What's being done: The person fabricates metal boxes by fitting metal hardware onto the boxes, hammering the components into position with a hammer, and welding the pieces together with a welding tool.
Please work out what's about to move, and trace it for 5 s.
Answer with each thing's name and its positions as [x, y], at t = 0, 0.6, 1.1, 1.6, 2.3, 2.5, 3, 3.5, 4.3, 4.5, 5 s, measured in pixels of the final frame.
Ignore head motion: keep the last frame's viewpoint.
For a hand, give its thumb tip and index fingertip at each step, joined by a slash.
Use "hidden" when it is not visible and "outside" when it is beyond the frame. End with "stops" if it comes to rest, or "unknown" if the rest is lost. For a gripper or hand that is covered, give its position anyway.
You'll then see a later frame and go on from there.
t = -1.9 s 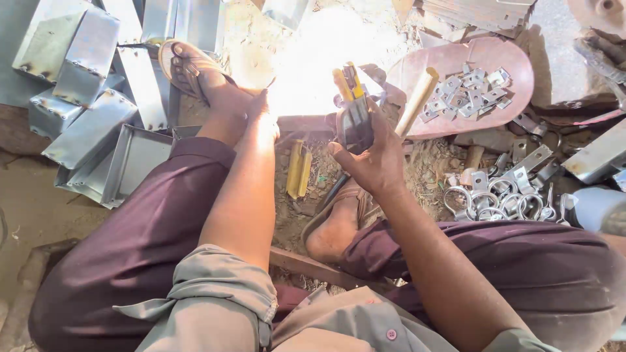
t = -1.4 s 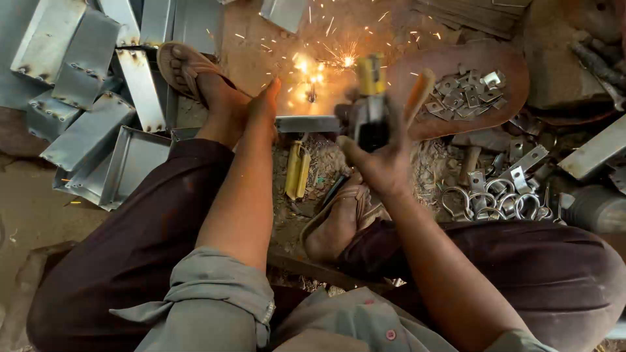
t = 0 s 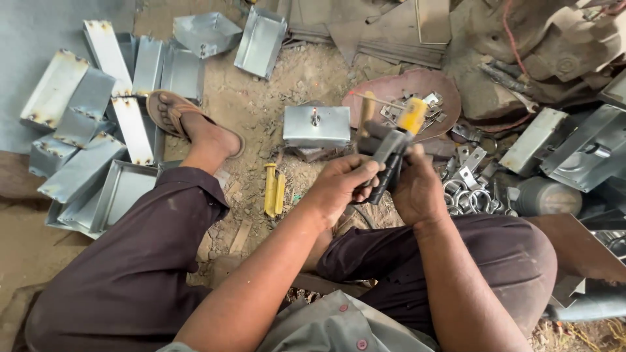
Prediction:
yellow and black welding electrode holder: [394, 149] [365, 145] [494, 169] [515, 167] [517, 170] [515, 169] [502, 168] [439, 177] [478, 169] [486, 165] [505, 180]
wooden-handled hammer: [367, 117] [367, 117] [367, 117] [367, 117] [367, 117] [367, 117] [367, 117] [367, 117] [364, 128] [384, 139] [381, 176]
small metal bracket with hole: hidden hidden hidden hidden [392, 149] [384, 151] [327, 150] [314, 178] [371, 190] [386, 193] [424, 201]
small metal bracket with hole: hidden hidden hidden hidden hidden [379, 136] [325, 169] [314, 185] hidden hidden hidden
left hand: [376, 165]/[381, 171] [354, 166]/[359, 169] [431, 183]/[441, 184] [390, 142]/[379, 125] [388, 148]/[396, 145] [381, 142]/[385, 145] [335, 159]/[335, 147] [310, 167]/[311, 163] [386, 112]/[379, 110] [405, 144]/[399, 135] [426, 202]/[418, 162]
right hand: [418, 147]/[395, 144] [379, 160]/[378, 161] [488, 168]/[477, 160] [511, 170]/[503, 148] [518, 171]/[508, 149] [518, 170]/[506, 149] [501, 174]/[484, 158] [425, 190]/[426, 175] [449, 188]/[463, 164] [457, 179]/[470, 160] [472, 204]/[481, 174]

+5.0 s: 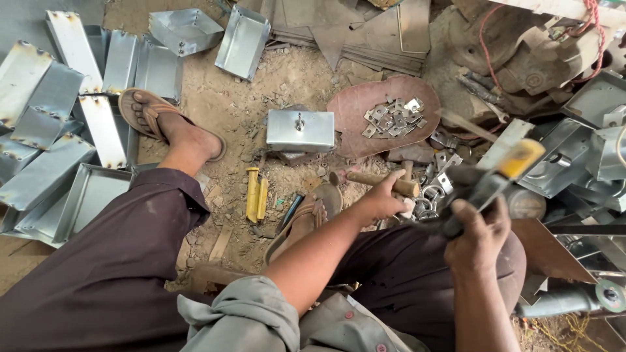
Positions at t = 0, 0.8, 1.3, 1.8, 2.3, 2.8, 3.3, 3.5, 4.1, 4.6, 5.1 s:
yellow and black welding electrode holder: [489, 188] [461, 219] [468, 217] [479, 222] [486, 229] [415, 162] [394, 156] [387, 156] [375, 156] stops
wooden-handled hammer: [372, 181] [336, 119] [342, 132] [375, 149] [413, 202] stops
small metal bracket with hole: [408, 206] [370, 125] hidden hidden hidden [316, 161] [316, 144] [321, 148] [326, 146] stops
left hand: [410, 208]/[403, 169] [369, 132]/[343, 97] [363, 101]/[357, 100] [387, 163]/[386, 154] [424, 221]/[429, 191] [319, 162]/[317, 159] [314, 153]/[312, 149] [318, 152]/[318, 150] [324, 154]/[325, 158] [324, 154]/[320, 163] [324, 155]/[321, 162]
right hand: [459, 209]/[467, 181] [437, 243]/[438, 206] [461, 235]/[450, 207] [466, 239]/[456, 209] [472, 251]/[464, 212] [396, 176]/[398, 165] [376, 168]/[387, 157] [370, 172]/[381, 160] [358, 180]/[378, 163] stops

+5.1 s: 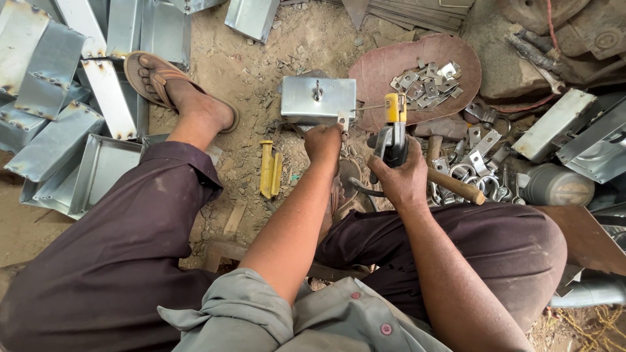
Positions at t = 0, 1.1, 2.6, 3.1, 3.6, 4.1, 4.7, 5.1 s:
yellow and black welding electrode holder: [393, 132] [392, 133] [383, 129] [380, 127] [344, 146] [350, 151] [341, 145] [347, 144]
left hand: [339, 128]/[335, 137] [337, 125]/[339, 136] [340, 123]/[342, 133] [325, 139]/[327, 144] [292, 141]/[296, 145] [288, 144]/[294, 148] [290, 145]/[290, 150] [294, 152]/[290, 153]
right hand: [372, 159]/[396, 140] [369, 159]/[387, 141] [366, 156]/[384, 131] [360, 158]/[395, 112] [350, 181]/[360, 129] [349, 174]/[359, 155] [349, 173]/[357, 129] [347, 169]/[361, 129]

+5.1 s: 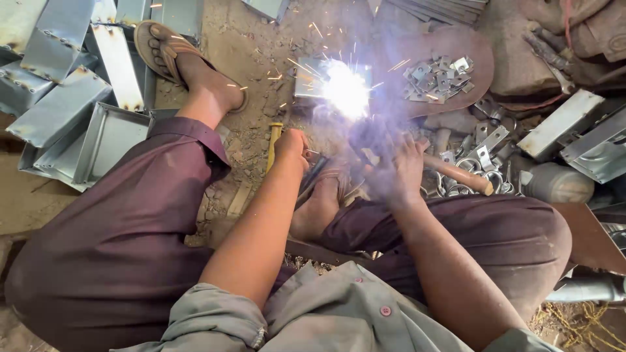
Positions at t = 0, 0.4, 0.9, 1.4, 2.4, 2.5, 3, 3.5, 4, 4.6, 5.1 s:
yellow and black welding electrode holder: [362, 132] [413, 106] [412, 106] [395, 78] [352, 66] [352, 67] [352, 66] [350, 65] [365, 57] [304, 82] [295, 83]
small metal bracket with hole: [312, 153] [298, 135] [300, 95] [302, 47] [310, 49] [311, 49] [311, 49] [311, 48] [311, 48] [305, 47] [305, 47]
left hand: [303, 138]/[299, 139] [304, 122]/[299, 120] [296, 95]/[296, 98] [303, 55]/[307, 51] [301, 39]/[303, 23] [300, 39]/[303, 24] [300, 27]/[296, 5] [298, 29]/[299, 17] [298, 33]/[298, 23] [225, 75]/[212, 74] [219, 77]/[205, 88]
right hand: [359, 158]/[378, 118] [385, 135]/[408, 103] [383, 135]/[397, 111] [367, 112]/[377, 87] [330, 92]/[357, 70] [329, 93]/[352, 73] [333, 94]/[348, 74] [330, 91]/[354, 65] [339, 86]/[375, 52] [310, 115]/[318, 69] [304, 118]/[310, 68]

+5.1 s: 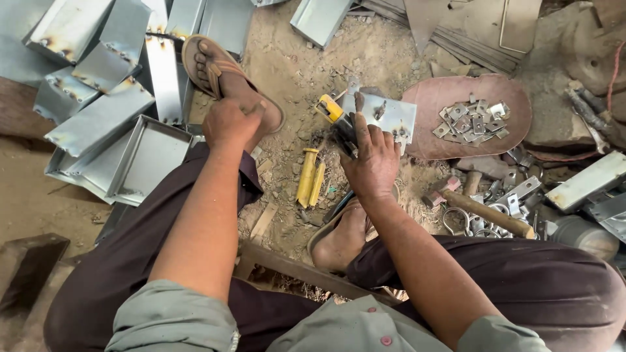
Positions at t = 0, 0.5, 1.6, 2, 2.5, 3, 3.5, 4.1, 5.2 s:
yellow and black welding electrode holder: [341, 123] [337, 121] [343, 120] [345, 120] [351, 123] [353, 124] [358, 122] [534, 223] [509, 219]
steel box with welded loop: [379, 116] [379, 116] [379, 116] [379, 116] [379, 116] [379, 116] [379, 116] [381, 119] [393, 123]
left hand: [263, 105]/[244, 113] [258, 102]/[239, 114] [261, 104]/[241, 112] [260, 102]/[246, 109] [261, 102]/[240, 111] [263, 101]/[242, 113] [264, 103]/[243, 111] [350, 118]/[337, 122] [359, 121]/[348, 125]
right hand: [343, 157]/[360, 112] [345, 155]/[354, 112] [342, 152]/[359, 106] [344, 151]/[366, 111] [346, 154]/[361, 116] [348, 153]/[365, 115] [350, 153]/[371, 114] [501, 240]/[514, 212] [486, 228]/[496, 208]

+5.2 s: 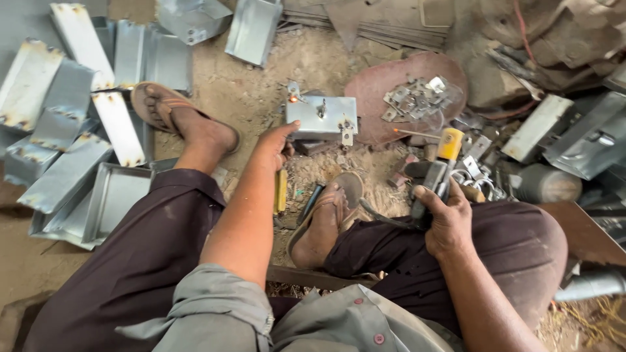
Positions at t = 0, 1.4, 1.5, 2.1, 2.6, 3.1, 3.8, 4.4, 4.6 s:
yellow and black welding electrode holder: [437, 176] [431, 174] [430, 171] [421, 171] [402, 160] [424, 73] [423, 89] stops
open steel box: [253, 30] [253, 30] [253, 30] [253, 30] [253, 30] [253, 30] [264, 45] [325, 116] [321, 117]
left hand: [298, 124]/[292, 130] outside [621, 341]/outside [413, 204]/[416, 205] [298, 120]/[293, 111] [252, 92]/[246, 64] [269, 73]/[280, 64] [299, 190]/[301, 187] [299, 190]/[300, 188]
right hand: [419, 190]/[429, 169] [407, 190]/[415, 177] [410, 184]/[421, 172] [411, 185]/[405, 174] [388, 165]/[382, 158] [415, 70]/[420, 80] [376, 94]/[385, 88] [331, 137]/[336, 137] [325, 141]/[330, 139]

